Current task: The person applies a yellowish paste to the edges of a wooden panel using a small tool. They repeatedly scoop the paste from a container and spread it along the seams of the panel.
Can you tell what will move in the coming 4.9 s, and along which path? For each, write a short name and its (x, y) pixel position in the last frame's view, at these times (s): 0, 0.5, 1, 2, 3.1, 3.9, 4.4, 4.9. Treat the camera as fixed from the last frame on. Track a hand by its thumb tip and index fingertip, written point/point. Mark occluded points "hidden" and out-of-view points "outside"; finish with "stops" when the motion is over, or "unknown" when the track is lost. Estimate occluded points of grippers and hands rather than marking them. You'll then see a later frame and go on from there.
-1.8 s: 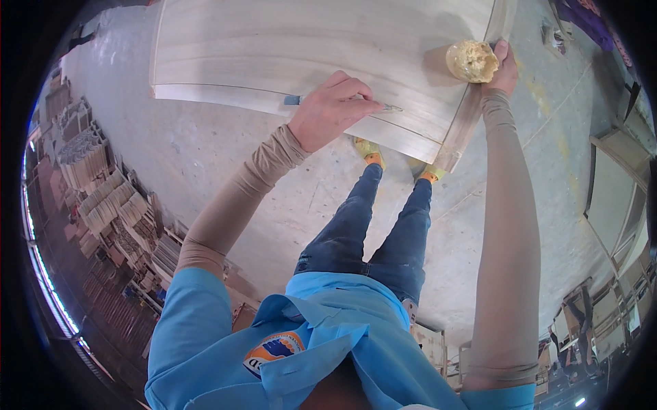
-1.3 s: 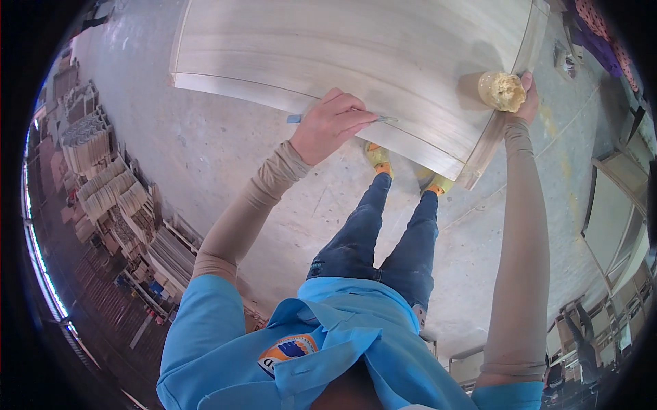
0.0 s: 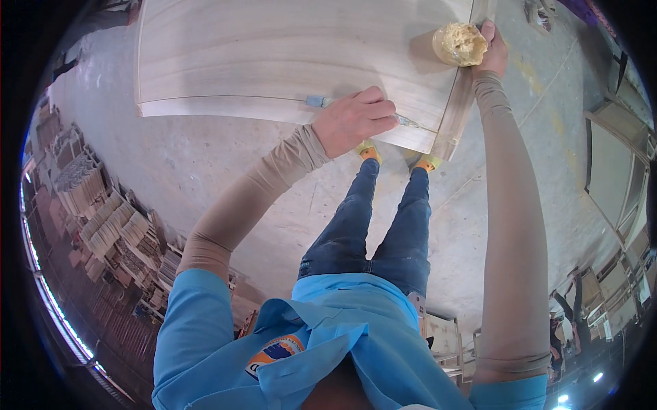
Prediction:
small metal putty knife: (363, 112) (364, 109) (350, 107) (359, 105) (349, 96) (361, 111) (367, 140) (360, 154)
left hand: (378, 128)/(392, 123) (383, 125)/(394, 120) (370, 123)/(381, 118) (378, 121)/(389, 118) (372, 116)/(374, 116) (391, 124)/(395, 118) (392, 145)/(399, 139) (392, 152)/(396, 144)

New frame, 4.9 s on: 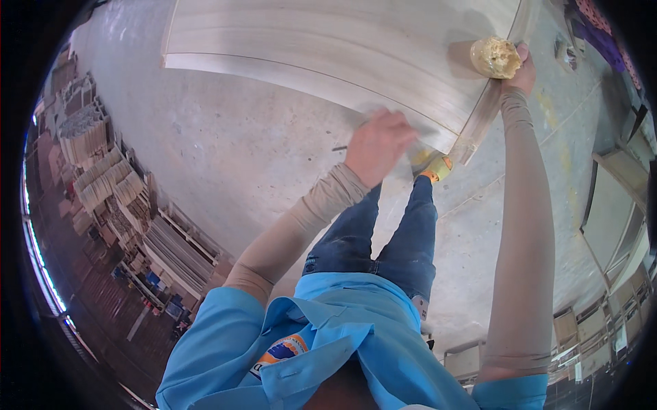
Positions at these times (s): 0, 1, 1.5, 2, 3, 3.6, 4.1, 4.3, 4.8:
small metal putty knife: (380, 142) (377, 97) (399, 39) hidden hidden (426, 37) (366, 94) (370, 91) (374, 95)
left hand: (412, 147)/(417, 140) (392, 112)/(408, 109) (443, 58)/(446, 51) (498, 45)/(490, 40) (490, 46)/(482, 39) (463, 50)/(459, 46) (386, 109)/(395, 103) (389, 109)/(401, 104) (395, 114)/(405, 110)

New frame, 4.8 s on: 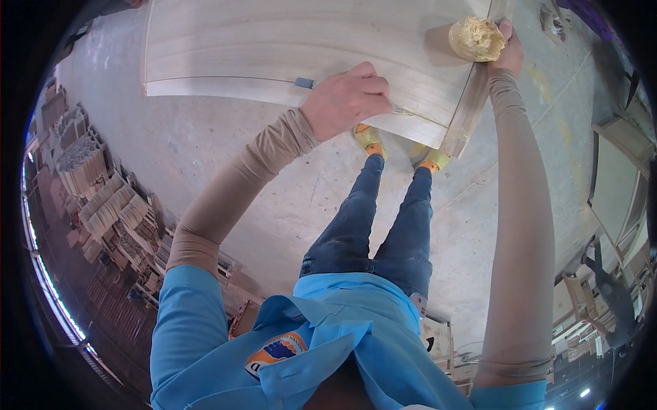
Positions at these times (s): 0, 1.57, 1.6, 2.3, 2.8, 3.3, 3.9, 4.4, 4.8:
small metal putty knife: (353, 96) (339, 90) (341, 91) (361, 85) (325, 67) (336, 89) (333, 92) (333, 81) (342, 87)
left hand: (378, 113)/(388, 108) (359, 103)/(377, 99) (362, 104)/(380, 100) (383, 106)/(387, 105) (346, 89)/(351, 88) (353, 105)/(374, 97) (351, 105)/(370, 99) (360, 99)/(364, 100) (365, 97)/(371, 91)

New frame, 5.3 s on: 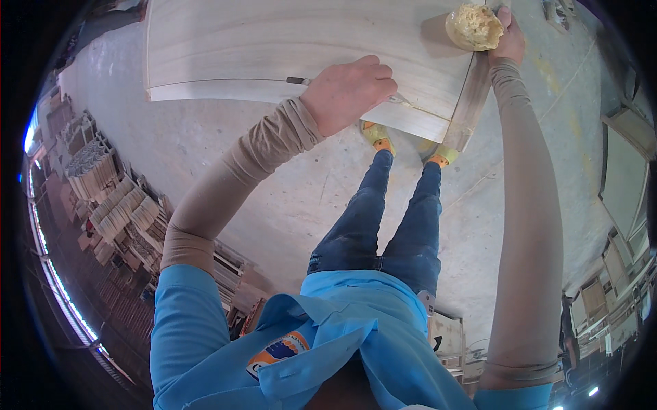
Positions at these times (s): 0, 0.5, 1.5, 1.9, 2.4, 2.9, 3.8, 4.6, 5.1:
small metal putty knife: (349, 90) (306, 92) (376, 62) (386, 58) (362, 69) (356, 77) (334, 128) (387, 160) (395, 120)
left hand: (382, 100)/(383, 93) (344, 93)/(346, 86) (397, 93)/(396, 86) (396, 86)/(398, 81) (371, 72)/(370, 70) (358, 77)/(358, 73) (359, 113)/(358, 107) (398, 137)/(397, 130) (406, 108)/(403, 98)
right hand: (503, 8)/(498, 11) (501, 7)/(488, 14) (501, 5)/(489, 12) (501, 7)/(488, 13) (504, 9)/(503, 13) (508, 11)/(504, 17) (504, 7)/(494, 11) (489, 0)/(479, 1) (465, 72)/(489, 19)

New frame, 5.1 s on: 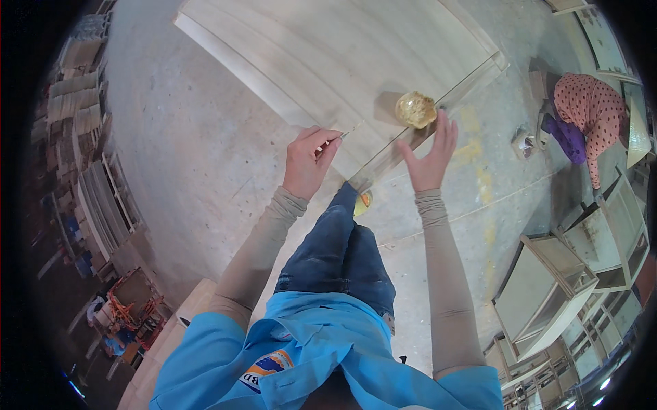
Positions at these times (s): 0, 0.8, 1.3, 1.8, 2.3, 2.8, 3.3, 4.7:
small metal putty knife: (323, 148) (353, 99) (378, 111) (381, 135) (390, 141) (358, 141) (319, 103) (446, 80)
container of yellowish paste: (416, 110) (413, 109) (440, 119) (442, 133) (441, 141) (437, 117) (412, 52) (389, 44)
left hand: (337, 143)/(339, 136) (382, 103)/(381, 98) (409, 113)/(408, 109) (415, 131)/(410, 127) (415, 139)/(412, 138) (396, 129)/(393, 124) (335, 95)/(334, 90) (458, 79)/(463, 67)
right hand: (399, 141)/(441, 111) (397, 133)/(414, 98) (420, 141)/(433, 103) (426, 146)/(436, 111) (427, 152)/(432, 113) (428, 132)/(444, 96) (410, 74)/(430, 44) (497, 74)/(490, 69)

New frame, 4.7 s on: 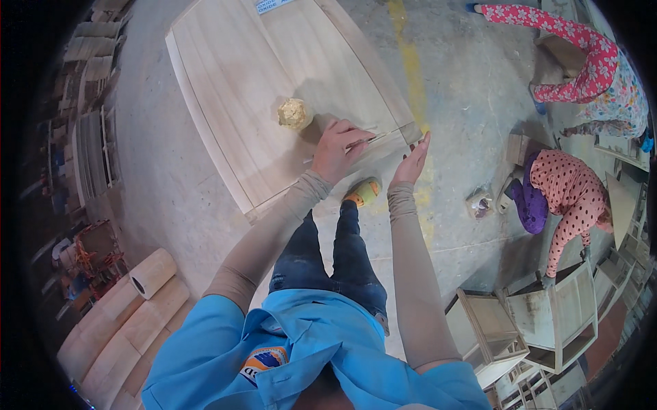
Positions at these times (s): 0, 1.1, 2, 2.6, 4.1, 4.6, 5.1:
small metal putty knife: (347, 148) (368, 130) (379, 127) (377, 129) (378, 135) (377, 129) (373, 132)
left hand: (363, 147)/(370, 137) (392, 134)/(399, 125) (394, 129)/(400, 121) (384, 129)/(391, 124) (381, 141)/(389, 135) (384, 130)/(391, 124) (381, 132)/(387, 128)

